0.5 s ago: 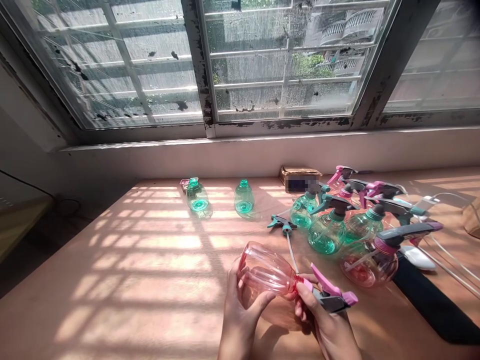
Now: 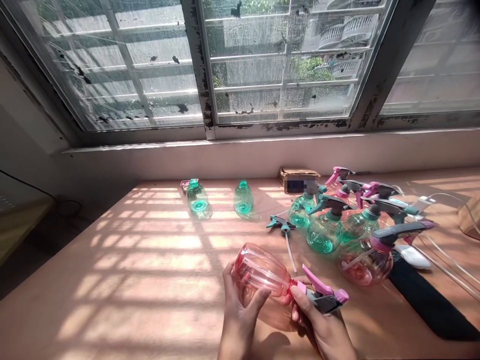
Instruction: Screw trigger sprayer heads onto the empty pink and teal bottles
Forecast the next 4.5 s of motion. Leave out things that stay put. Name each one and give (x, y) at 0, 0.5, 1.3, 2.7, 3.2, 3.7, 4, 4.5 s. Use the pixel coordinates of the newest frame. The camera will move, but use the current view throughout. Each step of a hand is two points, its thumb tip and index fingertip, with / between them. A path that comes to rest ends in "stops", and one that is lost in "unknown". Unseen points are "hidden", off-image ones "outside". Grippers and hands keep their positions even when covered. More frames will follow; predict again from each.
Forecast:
translucent pink bottle: (262, 272) (267, 268) (266, 271) (266, 268) (267, 268) (268, 268) (272, 268) (263, 276)
pink and grey trigger sprayer head: (320, 293) (326, 292) hidden (325, 292) (328, 293) (330, 293) (336, 292) (322, 296)

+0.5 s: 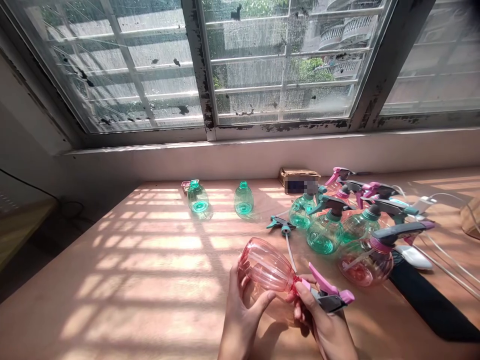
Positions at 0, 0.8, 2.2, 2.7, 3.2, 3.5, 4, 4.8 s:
pink and grey trigger sprayer head: (325, 292) hidden (325, 292) (328, 293) (330, 294) (335, 292) (321, 296) (332, 292)
left hand: (270, 287)/(246, 256) (261, 277)/(245, 262) (260, 276)/(244, 260) (261, 275)/(243, 260) (262, 276)/(243, 261) (268, 286)/(245, 261) (265, 283)/(245, 262) (273, 290)/(246, 258)

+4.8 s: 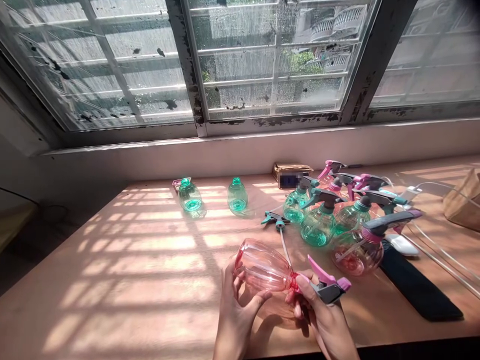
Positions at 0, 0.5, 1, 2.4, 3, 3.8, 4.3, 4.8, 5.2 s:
translucent pink bottle: (265, 266) (258, 272) (261, 271) (264, 268) (262, 268) (261, 263) (255, 268) stops
pink and grey trigger sprayer head: (325, 284) (315, 290) (322, 286) (324, 285) (321, 286) (318, 288) (311, 294) (312, 288) (312, 295)
left hand: (267, 286)/(240, 255) (256, 278)/(238, 257) (254, 278)/(242, 261) (269, 289)/(243, 255) (270, 289)/(244, 258) (263, 283)/(238, 255) (255, 278)/(236, 258) (256, 278)/(234, 250) (255, 279)/(230, 254)
right hand: (295, 280)/(293, 287) (286, 284)/(284, 289) (293, 278)/(291, 280) (295, 280)/(291, 284) unknown

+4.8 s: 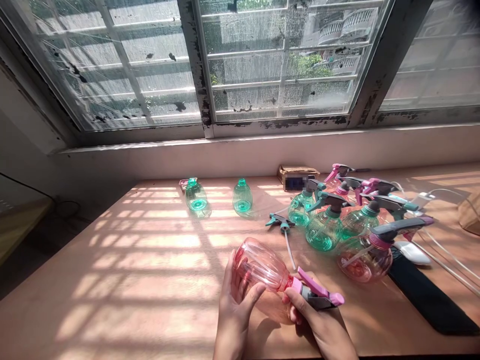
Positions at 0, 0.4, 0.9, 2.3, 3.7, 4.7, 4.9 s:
pink and grey trigger sprayer head: (317, 292) (316, 298) (311, 300) (308, 310) stops
right hand: (285, 287)/(287, 297) (282, 292)/(286, 293) (281, 297)/(283, 295) (279, 301)/(286, 291) (281, 296)/(285, 291) stops

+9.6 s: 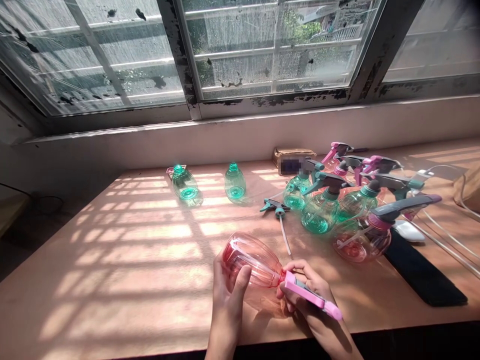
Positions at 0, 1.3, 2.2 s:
left hand: (245, 259)/(234, 245) (252, 266)/(236, 247) (243, 263)/(229, 250)
right hand: (281, 285)/(283, 276) (287, 280)/(289, 278) (273, 282)/(279, 286)

